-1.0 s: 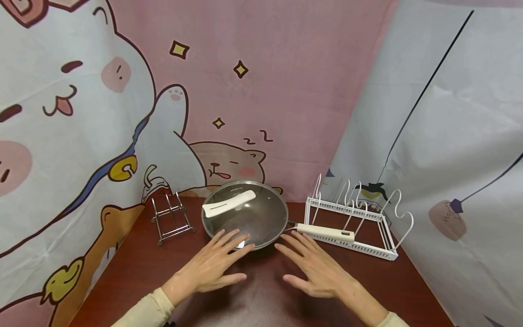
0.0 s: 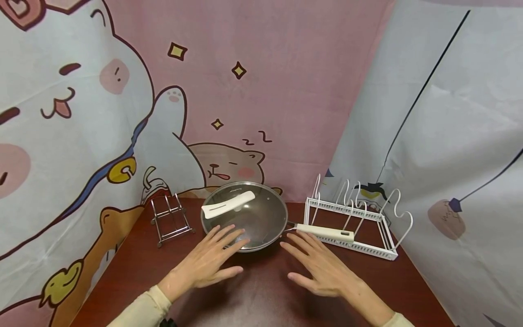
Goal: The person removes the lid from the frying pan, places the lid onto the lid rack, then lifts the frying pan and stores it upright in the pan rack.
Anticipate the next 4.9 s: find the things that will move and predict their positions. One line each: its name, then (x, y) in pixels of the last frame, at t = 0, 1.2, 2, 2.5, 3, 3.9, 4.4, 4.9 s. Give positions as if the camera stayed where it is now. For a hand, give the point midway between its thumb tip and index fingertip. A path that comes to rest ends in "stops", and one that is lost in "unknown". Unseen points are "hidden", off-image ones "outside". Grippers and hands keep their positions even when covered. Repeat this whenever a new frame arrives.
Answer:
left hand: (252, 254) (244, 239) (240, 234) (238, 228) (238, 223) (239, 216) (241, 214) (242, 212)
right hand: (291, 260) (303, 249) (312, 244) (315, 241) (317, 238) (323, 233) stops

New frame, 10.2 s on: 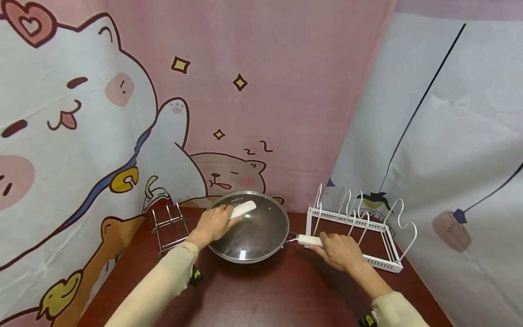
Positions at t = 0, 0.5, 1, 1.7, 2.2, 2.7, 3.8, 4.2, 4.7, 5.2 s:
left hand: (241, 217) (241, 217) (240, 217) (241, 218) (240, 218) (239, 216) (234, 213) (232, 212) stops

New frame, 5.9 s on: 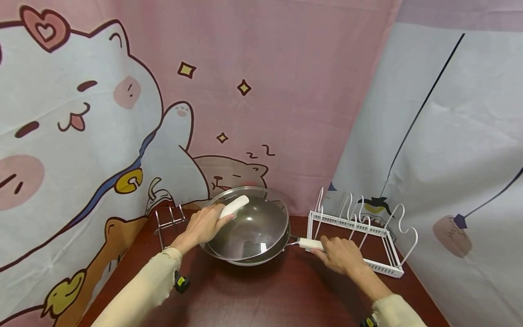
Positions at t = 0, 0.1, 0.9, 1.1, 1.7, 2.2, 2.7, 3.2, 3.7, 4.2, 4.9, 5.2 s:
glass lid with white handle: (244, 222) (244, 221) (246, 218) (246, 217) (247, 215) (247, 212) (247, 210) (247, 208) (246, 206) (245, 204) stops

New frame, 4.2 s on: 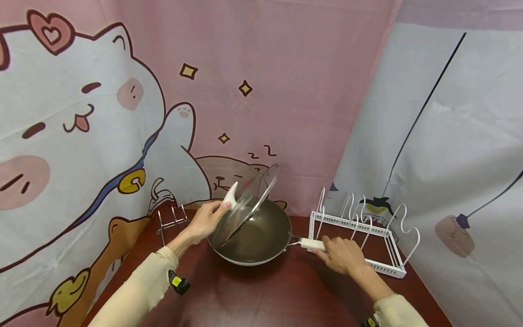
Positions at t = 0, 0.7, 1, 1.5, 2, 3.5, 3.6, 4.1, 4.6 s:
glass lid with white handle: (247, 204) (245, 201) (245, 201) (245, 197) (242, 195) (234, 190) stops
left hand: (235, 205) (233, 208) (234, 207) (232, 206) (231, 204) (225, 202) stops

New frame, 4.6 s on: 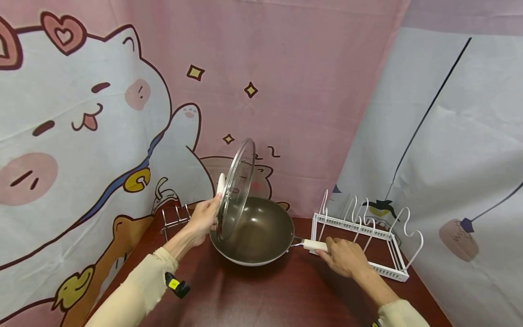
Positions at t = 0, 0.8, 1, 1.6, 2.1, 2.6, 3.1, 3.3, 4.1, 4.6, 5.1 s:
glass lid with white handle: (236, 191) (237, 191) (236, 191) (237, 191) (237, 191) (237, 192) (236, 191) (236, 191) (228, 189) (221, 189) (214, 189)
left hand: (228, 202) (227, 202) (225, 204) (226, 203) (227, 203) (227, 203) (228, 203) (226, 203) (219, 201) (214, 202) (208, 203)
right hand: (331, 252) (330, 253) (330, 253) (327, 251) (323, 251) (313, 254) (304, 257) (301, 257) (291, 255) (285, 253) (280, 252)

